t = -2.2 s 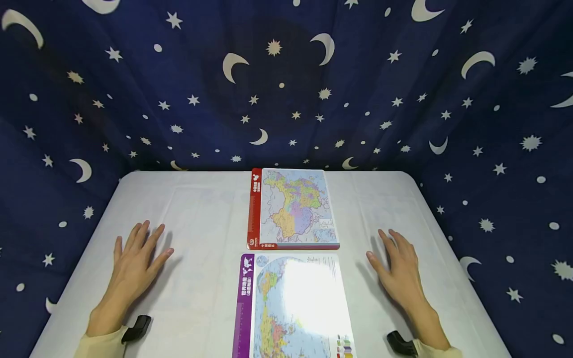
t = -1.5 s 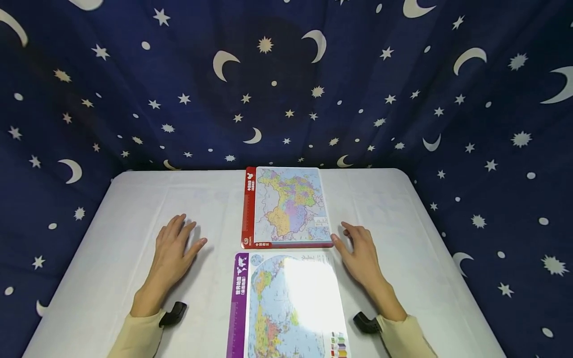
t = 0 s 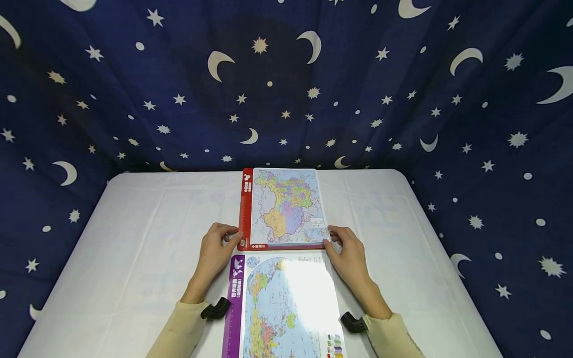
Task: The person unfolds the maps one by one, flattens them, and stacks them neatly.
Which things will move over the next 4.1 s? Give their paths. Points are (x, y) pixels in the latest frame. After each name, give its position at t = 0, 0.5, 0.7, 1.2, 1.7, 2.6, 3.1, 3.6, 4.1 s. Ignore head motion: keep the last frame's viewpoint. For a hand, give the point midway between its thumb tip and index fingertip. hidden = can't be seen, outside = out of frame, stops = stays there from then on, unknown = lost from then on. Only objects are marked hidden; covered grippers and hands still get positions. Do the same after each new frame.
red-bordered folding China map: (283, 209) (283, 208) (284, 208) (283, 208) (285, 205) (287, 202) (286, 201) (286, 200) (291, 198)
left hand: (248, 232) (248, 232) (249, 233) (247, 235) (244, 235) (233, 233) (224, 232) (213, 233) (206, 233)
right hand: (336, 235) (336, 234) (336, 232) (338, 232) (343, 229) (354, 229) (358, 229) (359, 229) (363, 230)

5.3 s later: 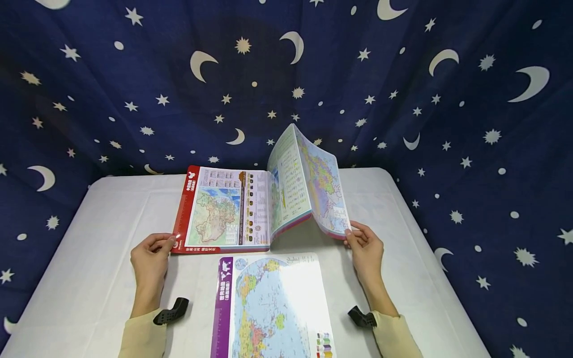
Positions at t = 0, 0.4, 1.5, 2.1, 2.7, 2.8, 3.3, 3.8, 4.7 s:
red-bordered folding China map: (281, 197) (280, 196) (278, 195) (276, 196) (275, 197) (275, 197) (273, 198) stops
left hand: (180, 237) (176, 237) (167, 238) (164, 238) (159, 238) (158, 238) (152, 238) (148, 240) (146, 239)
right hand: (358, 227) (360, 226) (365, 226) (365, 227) (368, 227) (369, 227) (374, 226) (379, 227) (384, 228)

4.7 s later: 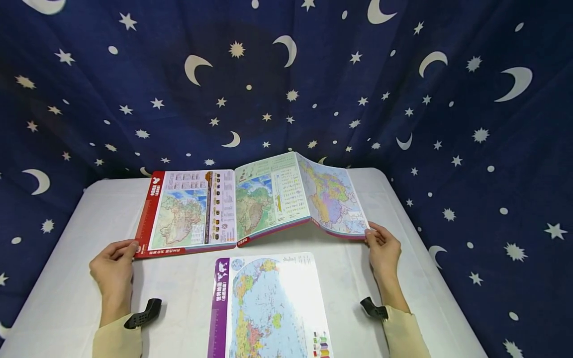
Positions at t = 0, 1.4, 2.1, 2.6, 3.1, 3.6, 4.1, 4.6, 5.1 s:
left hand: (141, 242) (137, 241) (132, 241) (129, 240) (119, 240) (114, 248) (123, 253) (144, 258) (161, 265)
right hand: (378, 227) (387, 228) (389, 228) (388, 229) (388, 230) (383, 232) (375, 238) (361, 253) (349, 263)

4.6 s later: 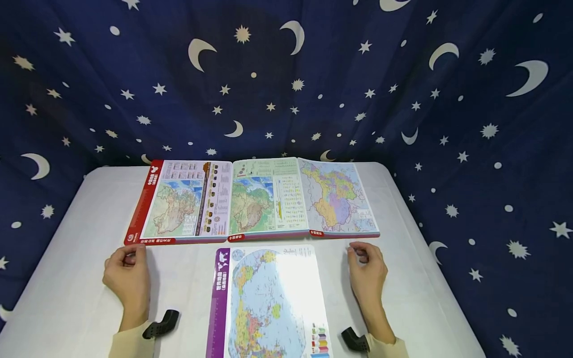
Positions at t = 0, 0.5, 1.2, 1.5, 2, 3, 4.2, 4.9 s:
purple-bordered folding world map: (268, 305) (268, 305) (268, 305) (268, 305) (268, 305) (267, 304) (268, 291) (268, 271)
left hand: (145, 247) (162, 255) (197, 275) (207, 284) (220, 294) (225, 297) (220, 279) (220, 253)
right hand: (362, 248) (350, 257) (337, 276) (332, 283) (331, 287) (327, 289) (331, 285) (328, 261)

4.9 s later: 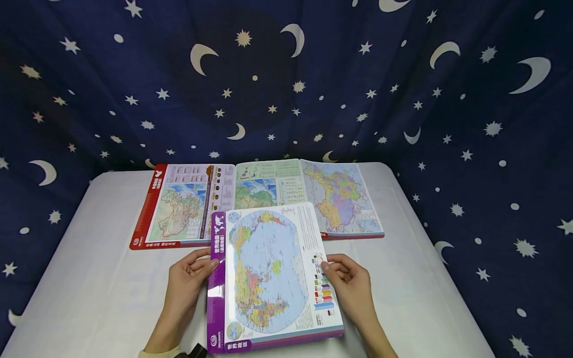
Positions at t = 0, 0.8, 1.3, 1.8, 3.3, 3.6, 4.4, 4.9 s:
purple-bordered folding world map: (272, 272) (271, 247) (270, 234) (268, 225) (273, 217) (274, 213) (275, 211) (277, 210)
left hand: (224, 255) (227, 232) (227, 220) (228, 210) (220, 212) (214, 211) (198, 209) (186, 206)
right hand: (332, 263) (328, 243) (326, 240) (326, 240) (343, 234) (349, 232) (365, 230) (372, 229)

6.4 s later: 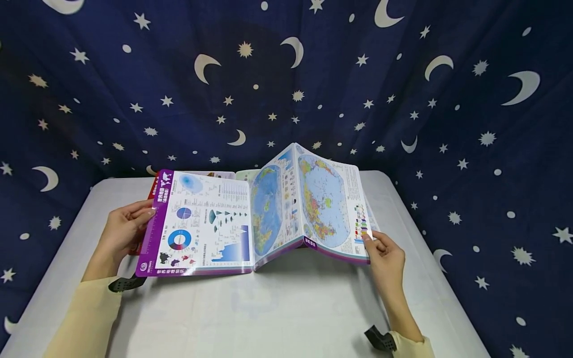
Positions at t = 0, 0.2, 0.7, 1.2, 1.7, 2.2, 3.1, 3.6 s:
left hand: (161, 205) (158, 204) (151, 202) (148, 200) (148, 196) (147, 194) (151, 199) (151, 200)
right hand: (376, 234) (378, 233) (380, 231) (384, 226) stops

